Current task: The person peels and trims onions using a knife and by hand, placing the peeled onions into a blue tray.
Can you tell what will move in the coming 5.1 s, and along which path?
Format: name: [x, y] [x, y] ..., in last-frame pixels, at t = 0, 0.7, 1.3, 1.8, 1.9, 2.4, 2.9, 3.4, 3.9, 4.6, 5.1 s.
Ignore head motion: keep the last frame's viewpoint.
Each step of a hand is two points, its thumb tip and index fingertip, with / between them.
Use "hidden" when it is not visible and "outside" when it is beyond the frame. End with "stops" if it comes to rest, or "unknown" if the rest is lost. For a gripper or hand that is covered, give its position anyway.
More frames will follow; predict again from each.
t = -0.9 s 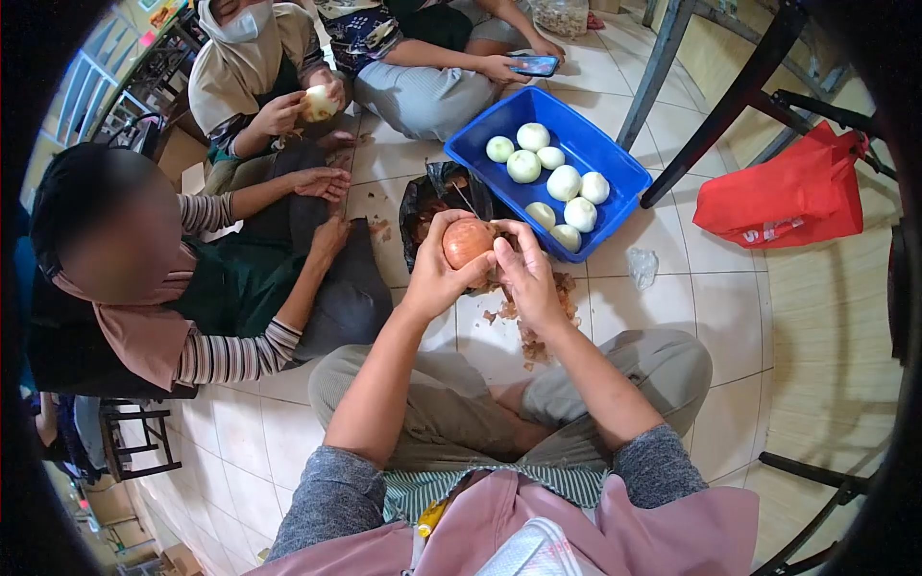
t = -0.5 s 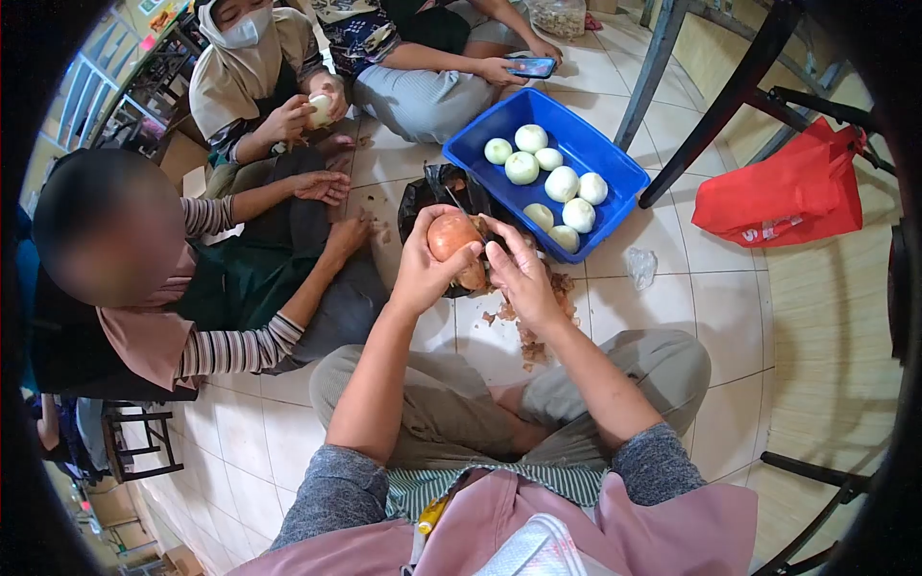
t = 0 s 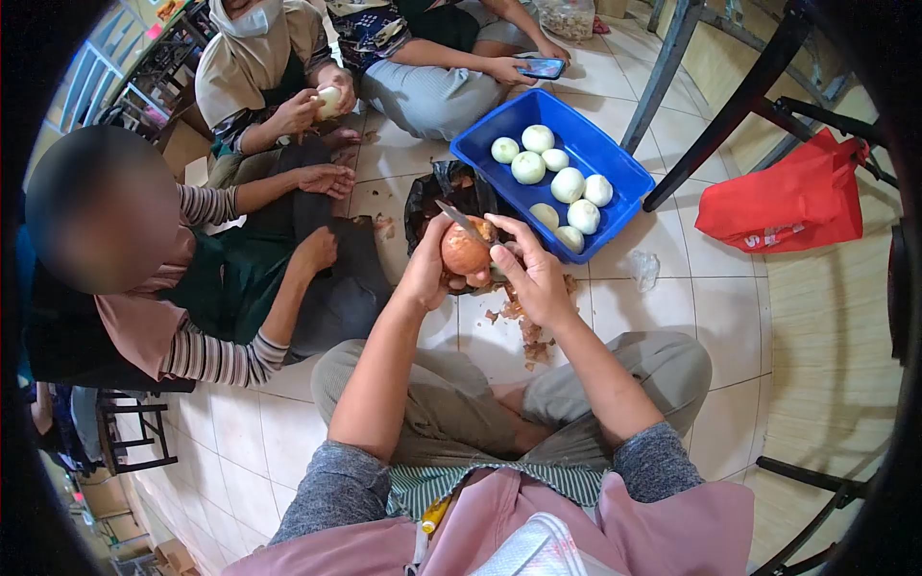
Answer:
brown-skinned onion: [465, 248] [485, 248] [461, 252] [449, 268] [452, 268] [402, 239] [394, 227] [392, 251] [380, 225] [375, 221] [412, 227]
small kitchen knife: [468, 228] [477, 213] [467, 217] [468, 224] [477, 224] [457, 218] [392, 210] hidden hidden [400, 200] [419, 212]
left hand: [444, 212]/[476, 223] [463, 213]/[484, 217] [445, 218]/[466, 225] [440, 230]/[467, 235] [444, 232]/[471, 234] [387, 214]/[398, 211] [381, 203]/[387, 202] [379, 223]/[400, 215] [359, 206]/[391, 205] [358, 201]/[383, 209] [423, 240]/[420, 209]
right hand: [494, 248]/[494, 220] [506, 239]/[503, 216] [497, 245]/[484, 233] [495, 248]/[475, 240] [502, 241]/[480, 239] [476, 230]/[465, 239] [412, 231]/[413, 200] [437, 208]/[425, 202] [476, 152]/[468, 147] [415, 216]/[419, 203] [439, 232]/[444, 211]

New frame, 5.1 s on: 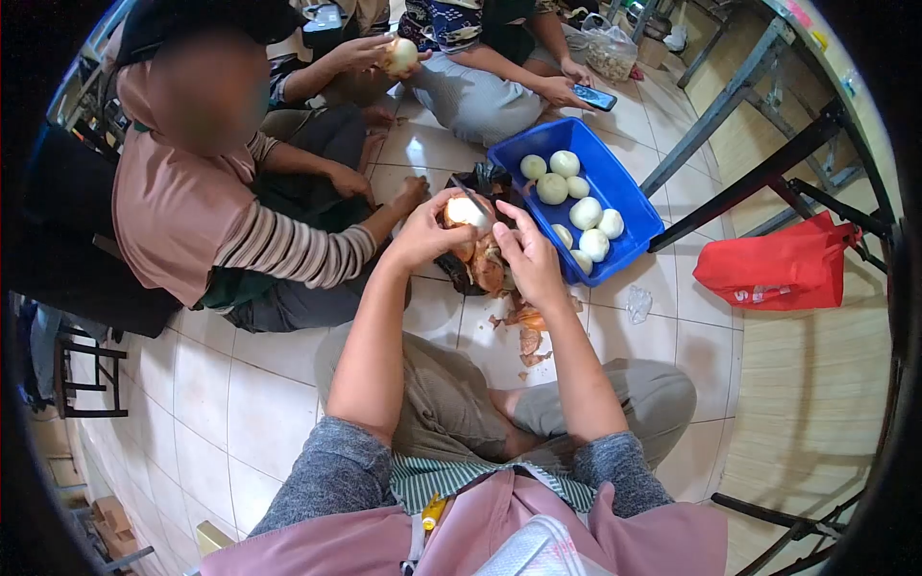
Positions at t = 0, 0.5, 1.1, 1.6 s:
brown-skinned onion: [467, 216] [452, 219] [443, 203] [458, 214]
small kitchen knife: [478, 203] [462, 212] [494, 221] [477, 190]
left hand: [478, 230]/[475, 201] [464, 238]/[459, 210] [449, 213]/[434, 178] [459, 218]/[449, 185]
right hand: [498, 226]/[499, 208] [481, 228]/[476, 207] [509, 232]/[498, 240] [499, 214]/[485, 204]

